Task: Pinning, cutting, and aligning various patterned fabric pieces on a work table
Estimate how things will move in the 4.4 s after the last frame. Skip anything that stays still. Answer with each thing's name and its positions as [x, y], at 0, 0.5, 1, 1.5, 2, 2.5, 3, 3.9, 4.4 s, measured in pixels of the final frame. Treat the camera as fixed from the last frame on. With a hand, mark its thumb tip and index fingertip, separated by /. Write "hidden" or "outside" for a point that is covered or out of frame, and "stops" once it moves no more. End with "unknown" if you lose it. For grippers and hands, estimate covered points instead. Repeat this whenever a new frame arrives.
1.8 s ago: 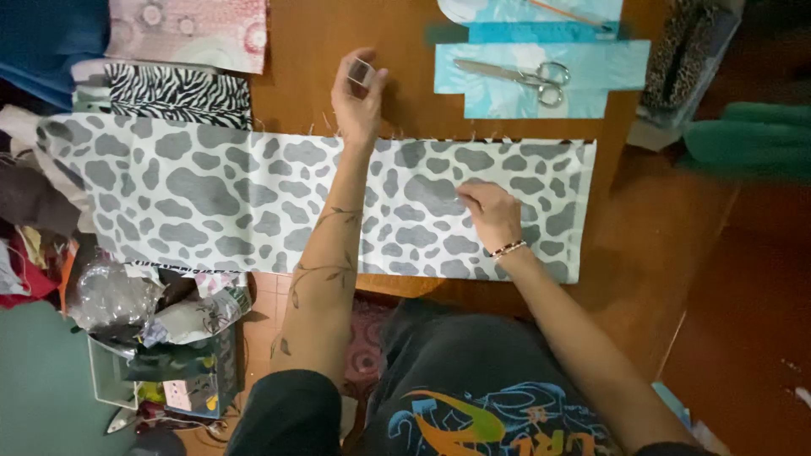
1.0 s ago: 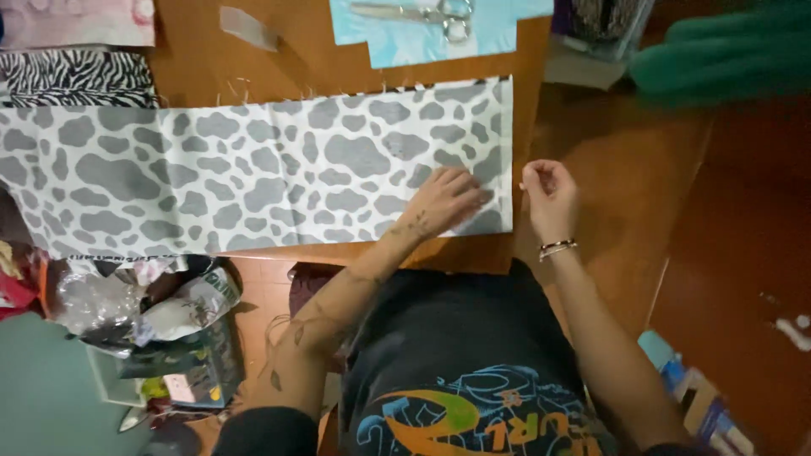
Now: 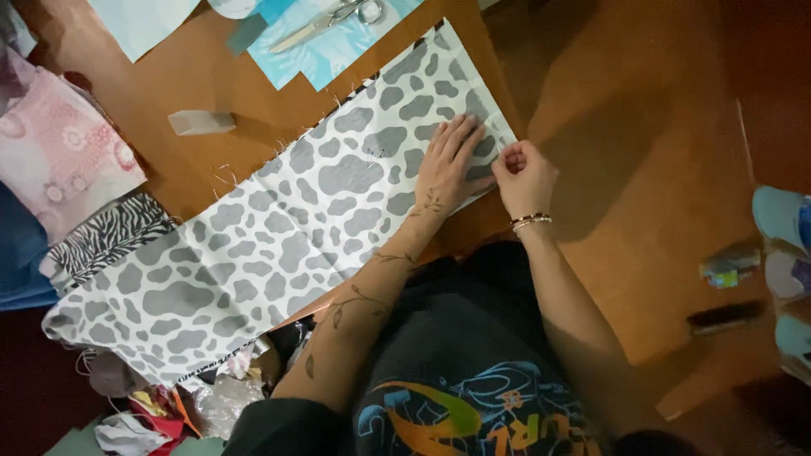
left hand: [498, 178]/[485, 126] [499, 176]/[486, 129] [501, 177]/[485, 135] [497, 177]/[481, 144] [492, 162]/[480, 143] [457, 96]/[441, 83] [461, 76]/[420, 64] [470, 79]/[426, 69] [477, 77]/[431, 65]
right hand: [499, 160]/[503, 159] [501, 161]/[504, 160] [501, 154]/[503, 151] [458, 137]/[469, 132] [398, 157]/[391, 145] [444, 41]/[444, 42] [440, 46]/[441, 44] [426, 63]/[426, 59] [384, 155]/[383, 149]

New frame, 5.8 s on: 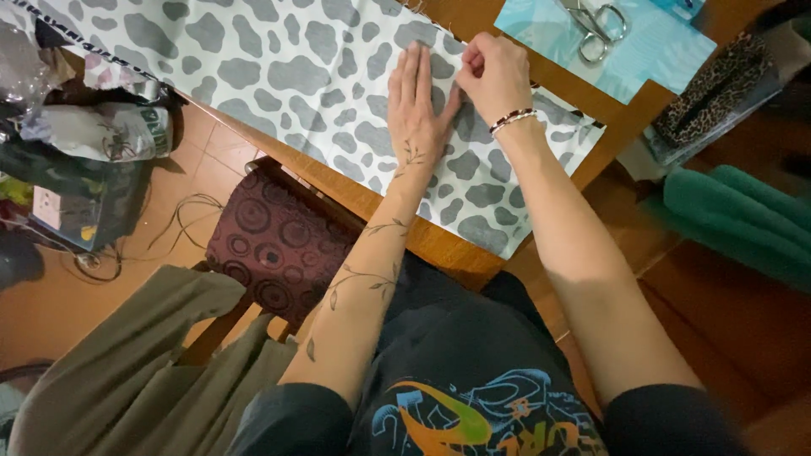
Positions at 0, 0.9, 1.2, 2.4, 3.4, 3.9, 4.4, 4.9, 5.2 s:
metal scissors: [587, 20] [587, 20] [587, 20] [587, 20] [587, 20] [587, 20] [587, 20] [587, 20] [583, 1]
left hand: [454, 81]/[425, 49] [452, 84]/[432, 55] [442, 92]/[429, 55] [398, 137]/[360, 115] [412, 146]/[357, 114] [411, 142]/[358, 115] [407, 149]/[360, 114] [406, 152]/[361, 123] [384, 143]/[388, 116]
right hand: [467, 67]/[466, 64] [442, 47]/[449, 44] [460, 101]/[467, 80] [373, 69]/[373, 75] [368, 78]/[369, 81] [362, 79]/[366, 88] [344, 93]/[345, 85] [382, 13]/[372, 9] [582, 35]/[586, 34]

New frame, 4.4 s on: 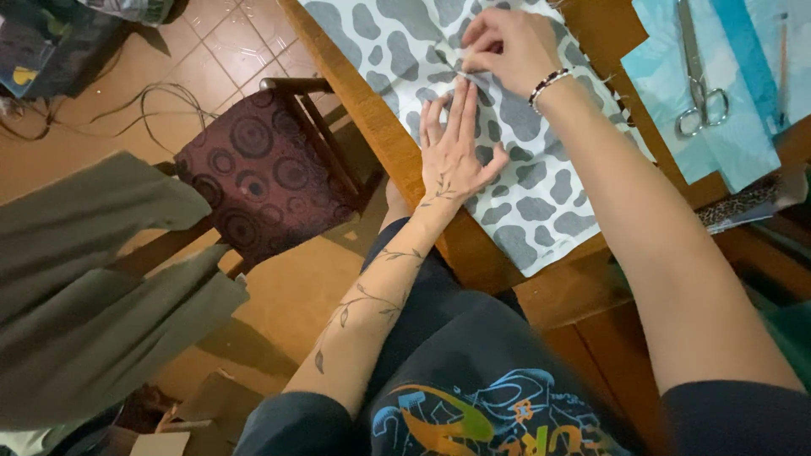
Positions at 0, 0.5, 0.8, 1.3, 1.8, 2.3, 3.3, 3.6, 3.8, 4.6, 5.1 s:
metal scissors: [697, 82] [697, 82] [698, 73] [679, 108] [375, 188] [348, 171] [355, 160] [361, 158] [370, 150] [381, 142] [383, 141]
left hand: [499, 142]/[474, 87] [491, 145]/[466, 97] [483, 127]/[502, 102] [463, 67]/[512, 38] [442, 91]/[504, 49] [448, 88]/[503, 43] [447, 82]/[504, 34] [453, 69]/[503, 30] [455, 63]/[501, 32] [457, 56]/[503, 30] [458, 56]/[505, 30]
right hand: [460, 58]/[467, 50] outside [700, 105]/[709, 106] [698, 135]/[712, 135] [345, 184]/[356, 204] [326, 175]/[319, 178] [327, 148]/[319, 168] [334, 154]/[327, 155] [346, 141]/[335, 150] [357, 139]/[338, 151] [357, 131]/[339, 150]

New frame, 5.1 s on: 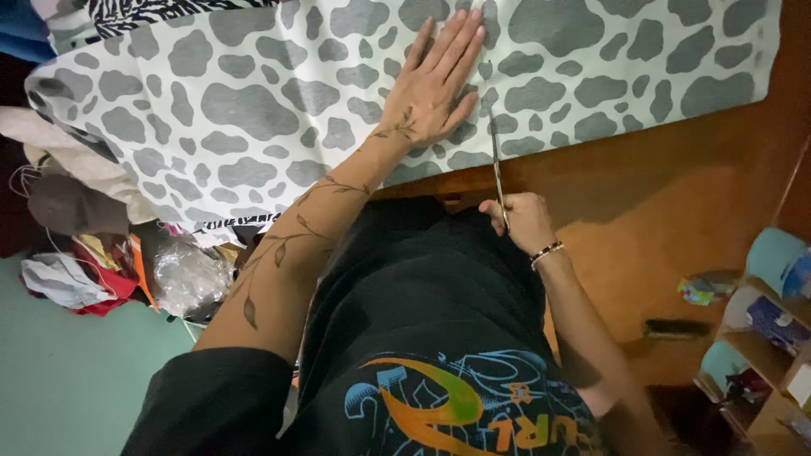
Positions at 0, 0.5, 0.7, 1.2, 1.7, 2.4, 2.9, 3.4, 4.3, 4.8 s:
metal scissors: [498, 177] [496, 163] [495, 153] [494, 143] [492, 130] [490, 111] [487, 87] [485, 72] [483, 55] [480, 35]
left hand: [481, 89]/[485, 31] [481, 91]/[484, 31] [478, 92]/[482, 31] [479, 87]/[473, 21] [475, 85]/[468, 23] [475, 88]/[470, 23] [472, 90]/[468, 23] [473, 96]/[467, 25] [457, 93]/[463, 25] [460, 96]/[463, 26]
right hand: [482, 202]/[489, 225] [475, 193]/[493, 220] [486, 183]/[484, 203] [473, 175]/[484, 199] [470, 160]/[496, 191] [467, 140]/[480, 170] [465, 122]/[491, 159] [464, 98]/[487, 142] [462, 78]/[485, 126] [454, 49]/[480, 102]

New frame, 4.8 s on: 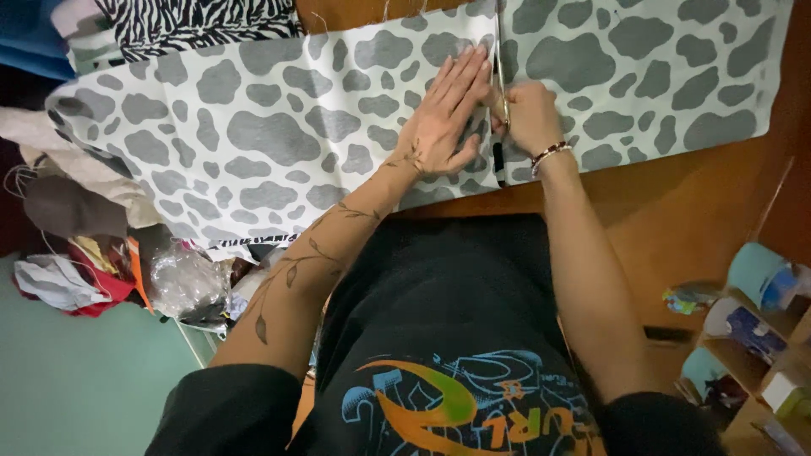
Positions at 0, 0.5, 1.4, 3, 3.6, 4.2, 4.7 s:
short cow-print fabric piece: hidden [655, 79] [633, 63] outside stops
metal scissors: [501, 70] [526, 85] [702, 21] outside outside outside outside
left hand: [482, 131]/[489, 67] [482, 136]/[493, 70] [576, 12]/outside unknown
right hand: [476, 83]/[496, 131] [504, 100]/[510, 135] [667, 65]/[687, 57] outside outside outside outside

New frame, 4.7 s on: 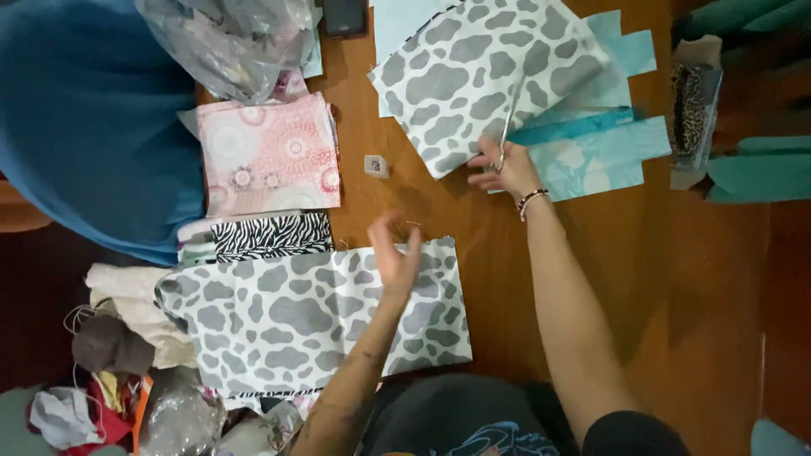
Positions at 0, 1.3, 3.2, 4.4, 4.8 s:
long cow-print fabric: [319, 319] [331, 315] [403, 256] [400, 254] [392, 275]
metal scissors: [508, 120] [504, 101] stops
left hand: [416, 231]/[394, 212] [453, 342]/[444, 276] [195, 416]/[189, 419] [68, 335]/[55, 331] unknown
right hand: [481, 140]/[487, 149] [449, 293]/[458, 281] unknown

